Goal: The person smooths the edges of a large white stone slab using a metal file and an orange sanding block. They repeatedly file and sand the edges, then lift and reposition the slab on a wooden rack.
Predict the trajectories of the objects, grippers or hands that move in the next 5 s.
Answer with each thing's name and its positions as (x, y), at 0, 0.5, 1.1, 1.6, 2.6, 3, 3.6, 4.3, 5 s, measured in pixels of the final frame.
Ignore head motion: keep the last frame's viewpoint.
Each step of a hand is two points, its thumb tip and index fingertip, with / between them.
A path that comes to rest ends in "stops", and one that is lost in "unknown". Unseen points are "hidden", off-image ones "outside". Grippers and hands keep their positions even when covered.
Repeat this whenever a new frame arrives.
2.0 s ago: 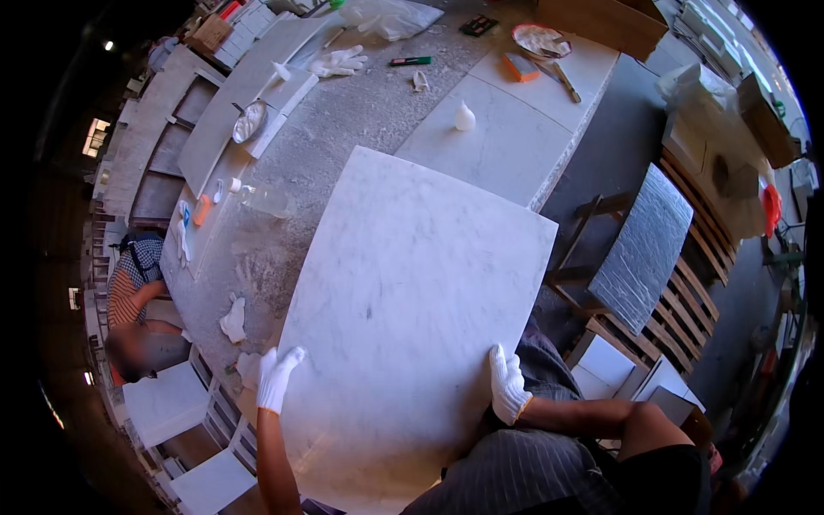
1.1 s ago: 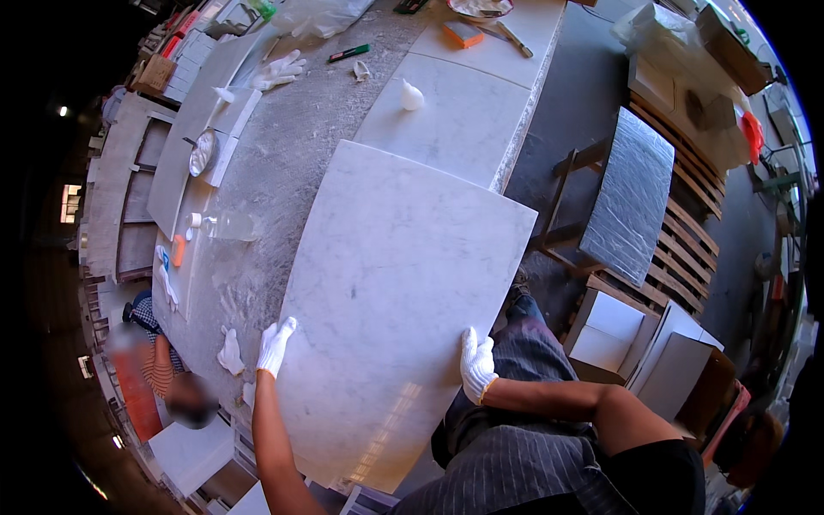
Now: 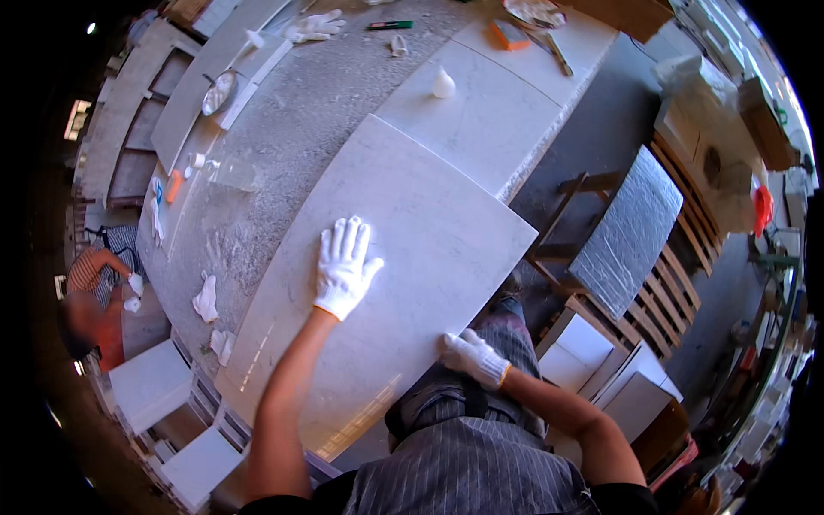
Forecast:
flat metal file: hidden hidden hidden hidden (516, 229) (502, 230) (499, 240) (506, 233) (505, 229)
left hand: (377, 261)/(364, 225) (559, 270)/(553, 232) (408, 202)/(383, 186) (426, 192)/(401, 178) (418, 187)/(394, 172) stops
right hand: (447, 337)/(448, 336) (605, 279)/(601, 281) (605, 155)/(602, 148) (558, 33)/(565, 22) (538, 215)/(528, 211) (527, 215)/(514, 213) (523, 218)/(507, 223) (533, 218)/(517, 217) (536, 220)/(522, 218)

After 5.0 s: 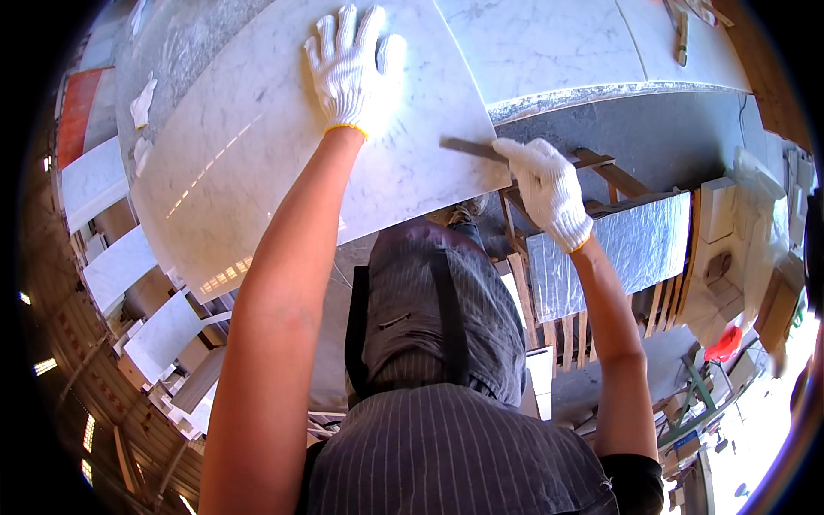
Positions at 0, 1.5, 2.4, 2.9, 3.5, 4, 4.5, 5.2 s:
flat metal file: (474, 149) (484, 160) (432, 230) (530, 231) (533, 233) (536, 234) (483, 156) (486, 160)
right hand: (520, 165)/(504, 150) (521, 182)/(510, 162) (467, 252)/(460, 231) (534, 273)/(544, 237) (431, 274)/(429, 262) (520, 266)/(546, 241) (524, 170)/(509, 155) (518, 193)/(507, 169)

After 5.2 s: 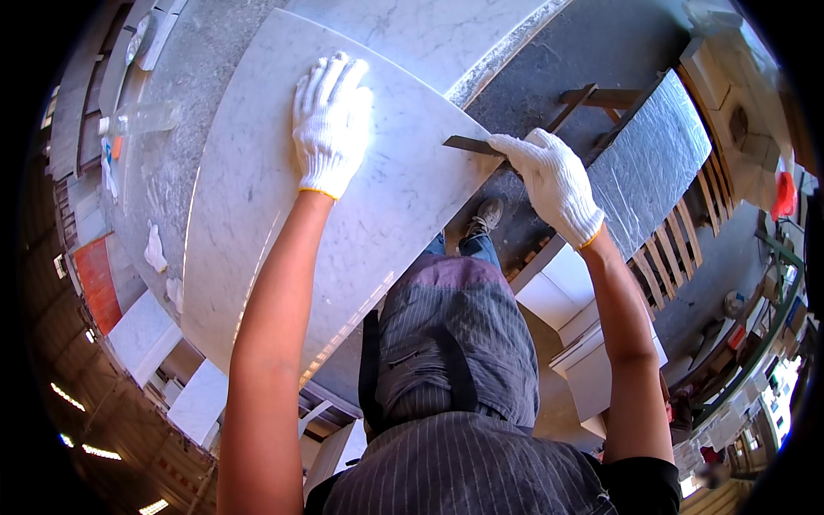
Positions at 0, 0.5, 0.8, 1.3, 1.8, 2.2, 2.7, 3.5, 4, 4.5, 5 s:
flat metal file: (475, 145) (483, 134) (478, 148) (481, 135) (457, 139) (469, 135) (464, 159) (464, 198) (452, 234) (555, 235) (565, 225)
right hand: (521, 158)/(498, 143) (522, 164)/(506, 141) (517, 174)/(505, 150) (530, 151)/(506, 135) (507, 130)/(478, 126) (521, 144)/(493, 129) (502, 192)/(485, 168) (481, 231)/(480, 199) (470, 278)/(486, 223) (547, 259)/(546, 252) (551, 245)/(544, 234)

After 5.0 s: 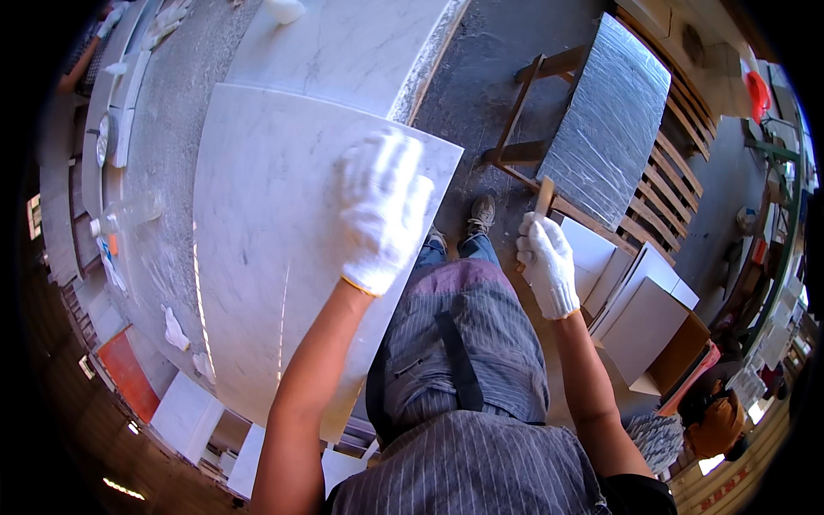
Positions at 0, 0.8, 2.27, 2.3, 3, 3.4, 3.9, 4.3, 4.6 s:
large white marble slab: (303, 245) (302, 253) (297, 261) (298, 262) (302, 244) (308, 241) (312, 234) stops
flat metal file: (543, 201) (423, 148) (412, 174) (412, 175) (471, 160) (461, 144) (442, 147) (442, 149) (465, 122)
left hand: (430, 185)/(420, 150) (349, 115)/(343, 112) (342, 122)/(338, 116) (342, 121)/(339, 115) (351, 108)/(343, 94) (351, 104)/(346, 92) (354, 100)/(347, 93) stops
right hand: (535, 225)/(526, 216) (453, 153)/(432, 145) (442, 166)/(423, 158) (444, 166)/(424, 159) (488, 166)/(484, 153) (486, 160)/(482, 157) (483, 169)/(462, 136) (487, 169)/(460, 139) (477, 170)/(451, 145)

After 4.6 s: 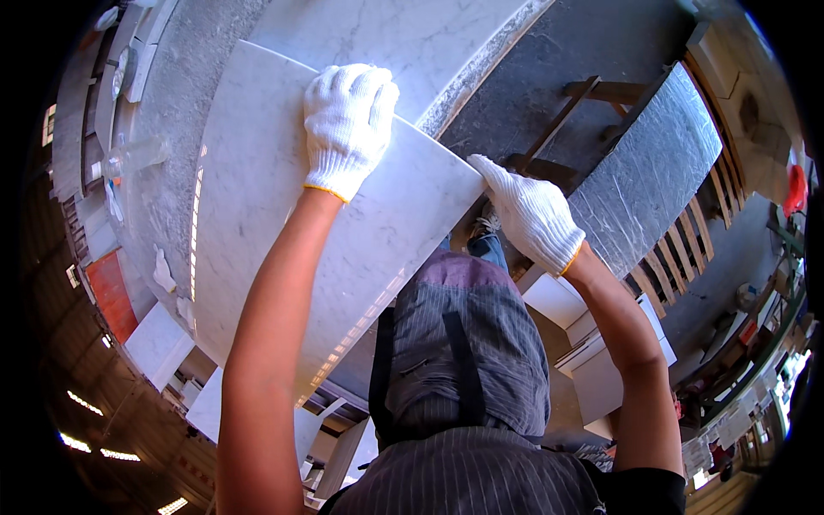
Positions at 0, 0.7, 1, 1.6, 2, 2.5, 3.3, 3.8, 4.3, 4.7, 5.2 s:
large white marble slab: (315, 212) (299, 212) (295, 217) (295, 217) (295, 217) (295, 217) (310, 213) (323, 204) stops
flat metal file: (503, 142) (570, 100) outside hidden hidden hidden hidden hidden hidden hidden hidden
orange sanding block: hidden outside outside outside outside (531, 233) (456, 256) (444, 273) (512, 207) (473, 238) (489, 227)
left hand: (392, 91)/(388, 78) (351, 73)/(325, 51) (356, 79)/(334, 58) (362, 82)/(338, 62) (358, 84)/(336, 62) (348, 72)/(331, 56) (454, 142)/(455, 130) (453, 148)/(449, 144) stops
right hand: (501, 197)/(481, 163) (591, 119)/(586, 95) outside unknown

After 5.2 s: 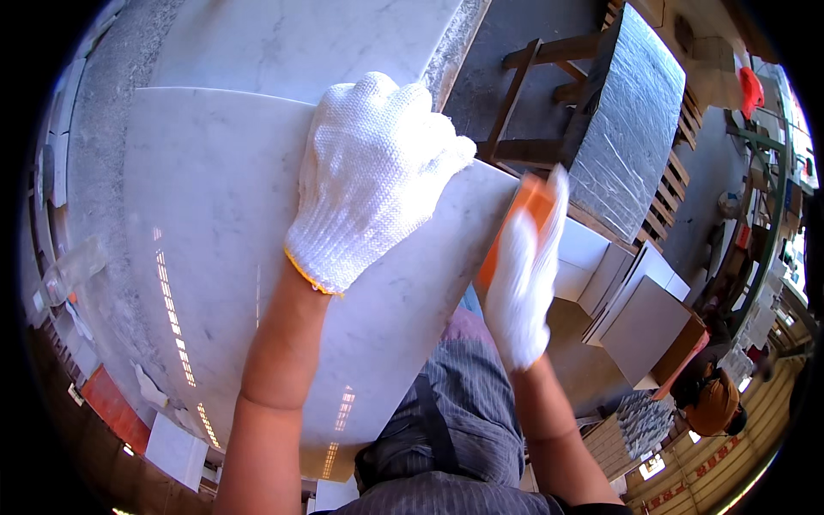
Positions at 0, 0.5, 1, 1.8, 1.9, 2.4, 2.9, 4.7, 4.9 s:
large white marble slab: (294, 260) (293, 252) (292, 254) (293, 257) (292, 254) (291, 261) (282, 289) (260, 309) (251, 311)
orange sanding block: (515, 234) (495, 277) (538, 201) (502, 280) (529, 219) (493, 278) (507, 200) (444, 321) (467, 290)
left hand: (454, 153)/(451, 147) (462, 151)/(454, 146) (457, 153)/(458, 144) (460, 157)/(454, 151) (458, 153)/(455, 147) (456, 156)/(456, 147) (443, 152)/(444, 149) (399, 146)/(402, 145) (391, 142)/(394, 141)
right hand: (514, 219)/(553, 180) (482, 276)/(540, 229) (532, 218)/(539, 187) (508, 263)/(528, 220) (523, 223)/(535, 192) (480, 277)/(536, 230) (521, 192)/(519, 157) (437, 343)/(452, 269) (461, 303)/(481, 250)

